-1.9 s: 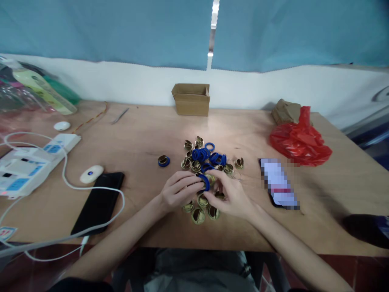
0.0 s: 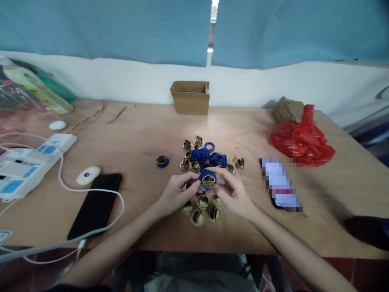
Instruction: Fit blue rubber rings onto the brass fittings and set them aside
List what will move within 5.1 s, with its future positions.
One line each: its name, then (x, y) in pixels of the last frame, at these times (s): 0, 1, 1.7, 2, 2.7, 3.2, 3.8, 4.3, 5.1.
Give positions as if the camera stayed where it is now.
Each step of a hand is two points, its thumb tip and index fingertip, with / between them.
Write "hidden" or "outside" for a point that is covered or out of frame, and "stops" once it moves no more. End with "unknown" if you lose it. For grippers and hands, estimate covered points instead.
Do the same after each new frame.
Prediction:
blue rubber ring: (208, 177) (207, 178) (206, 176) (205, 175) (205, 175) (205, 178) (198, 171) stops
brass fitting: (208, 181) (207, 182) (205, 182) (205, 180) (205, 180) (205, 181) (198, 169) stops
left hand: (199, 182)/(204, 184) (199, 181)/(202, 185) (197, 178)/(201, 178) (199, 181)/(203, 168) (200, 180)/(203, 175) (199, 180)/(204, 175) (193, 171)/(196, 170) (194, 171)/(192, 169) (196, 172)/(193, 172)
right hand: (213, 185)/(206, 171) (214, 183)/(205, 172) (212, 183)/(207, 182) (211, 181)/(208, 186) (213, 181)/(207, 178) (213, 181)/(206, 175) (227, 168)/(222, 166) (235, 183)/(235, 180) (233, 186)/(234, 181)

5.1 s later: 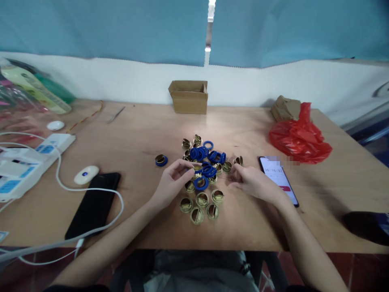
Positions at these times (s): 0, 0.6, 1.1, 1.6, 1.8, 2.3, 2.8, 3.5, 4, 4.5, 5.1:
blue rubber ring: (198, 171) (198, 171) (198, 172) (199, 173) (200, 175) (199, 179) (199, 180) (202, 190) (202, 190) (201, 187) (201, 184)
brass fitting: (197, 168) (197, 168) (197, 169) (198, 169) (200, 175) (199, 178) (199, 179) (202, 189) (200, 190) (200, 187) (203, 184)
left hand: (194, 169)/(192, 170) (194, 170)/(192, 170) (194, 171)/(192, 171) (197, 174)/(192, 171) (203, 186)/(195, 173) (205, 192)/(197, 172) (205, 192)/(198, 172) (205, 197)/(203, 184) (201, 197)/(201, 185) (204, 198)/(200, 175) (202, 190)/(206, 177)
right hand: (231, 184)/(233, 179) (231, 183)/(232, 180) (230, 186)/(229, 187) (224, 173)/(219, 174) (224, 170)/(218, 171) (222, 173)/(217, 175) (221, 171)/(220, 176) (208, 182)/(211, 191) (206, 187)/(212, 193) (207, 182)/(211, 189) (207, 178)/(210, 189)

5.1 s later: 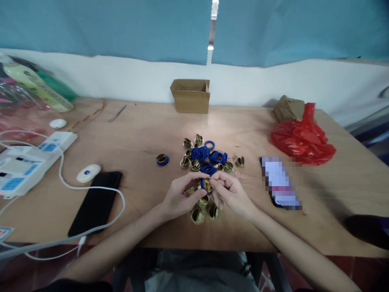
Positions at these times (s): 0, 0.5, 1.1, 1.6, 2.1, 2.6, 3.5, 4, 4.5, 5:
blue rubber ring: (203, 185) (202, 184) (204, 187) (198, 173) (151, 149) (151, 152) (150, 158) stops
brass fitting: (205, 185) (205, 184) (204, 187) (195, 172) (149, 148) (148, 150) (148, 156) stops
left hand: (204, 191)/(208, 178) (204, 190)/(206, 177) (206, 196)/(204, 175) (201, 180)/(196, 166) (156, 151)/(153, 143) (155, 150)/(159, 140) (200, 179)/(201, 176) (194, 171)/(198, 169) (189, 168)/(192, 169) (187, 158)/(185, 163)
right hand: (209, 179)/(212, 189) (209, 179)/(211, 188) (210, 182)/(216, 179) (220, 174)/(224, 171) (220, 169)/(222, 169) (222, 172)/(216, 168) (223, 170)/(221, 169) (224, 169)/(223, 169) (224, 168)/(224, 169) (212, 176)/(218, 174)

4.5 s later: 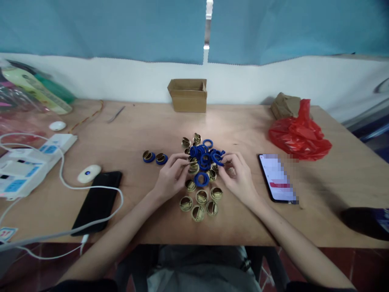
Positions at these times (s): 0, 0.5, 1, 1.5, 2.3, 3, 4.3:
blue rubber ring: (217, 162) (212, 165) (208, 172) (207, 171) (203, 177) (204, 173) (203, 170)
brass fitting: (190, 163) (188, 162) (197, 169) (203, 172) (203, 176) stops
left hand: (188, 166)/(190, 167) (185, 157)/(184, 161) (193, 167)/(193, 165) (200, 177)/(199, 169) (198, 172)/(199, 163) (199, 178)/(203, 164) (200, 175)/(204, 167)
right hand: (222, 165)/(222, 166) (210, 173)/(216, 171) (204, 182)/(205, 164) (204, 181)/(205, 163) (203, 184)/(201, 169) (212, 176)/(202, 164) (210, 173)/(207, 166)

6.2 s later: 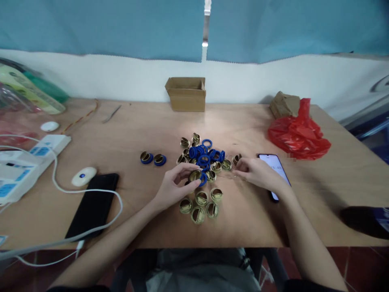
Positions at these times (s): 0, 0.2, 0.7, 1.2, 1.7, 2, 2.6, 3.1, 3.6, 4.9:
right hand: (235, 171)/(238, 172) (232, 169)/(237, 174) (237, 170)/(236, 172) (241, 171)/(239, 174) (236, 173)/(234, 172) (230, 181)/(229, 177) (222, 194)/(221, 191) (212, 191)/(206, 194) (217, 189)/(206, 191) (213, 192)/(207, 189)

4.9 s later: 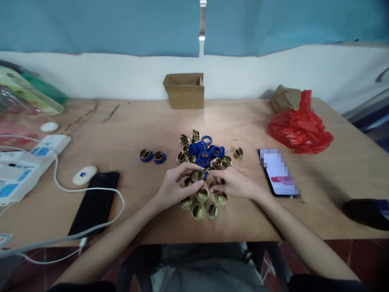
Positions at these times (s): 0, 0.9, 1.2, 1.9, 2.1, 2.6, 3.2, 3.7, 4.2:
blue rubber ring: (204, 175) (204, 174) (204, 174) (204, 175) (204, 176) (198, 175) (198, 179) (196, 182) (196, 182)
left hand: (202, 182)/(202, 170) (201, 181)/(201, 169) (202, 181)/(201, 170) (202, 181)/(202, 170) (203, 182)/(202, 170) (206, 190)/(199, 163) (201, 182)/(202, 170) (204, 190)/(202, 172) (205, 192)/(202, 173)
right hand: (214, 188)/(207, 186) (214, 188)/(212, 185) (213, 188)/(212, 185) (212, 189)/(210, 187) (213, 188)/(212, 188) (214, 169)/(223, 180) (207, 177)/(210, 183) (204, 180)/(207, 184) (204, 183)/(207, 183)

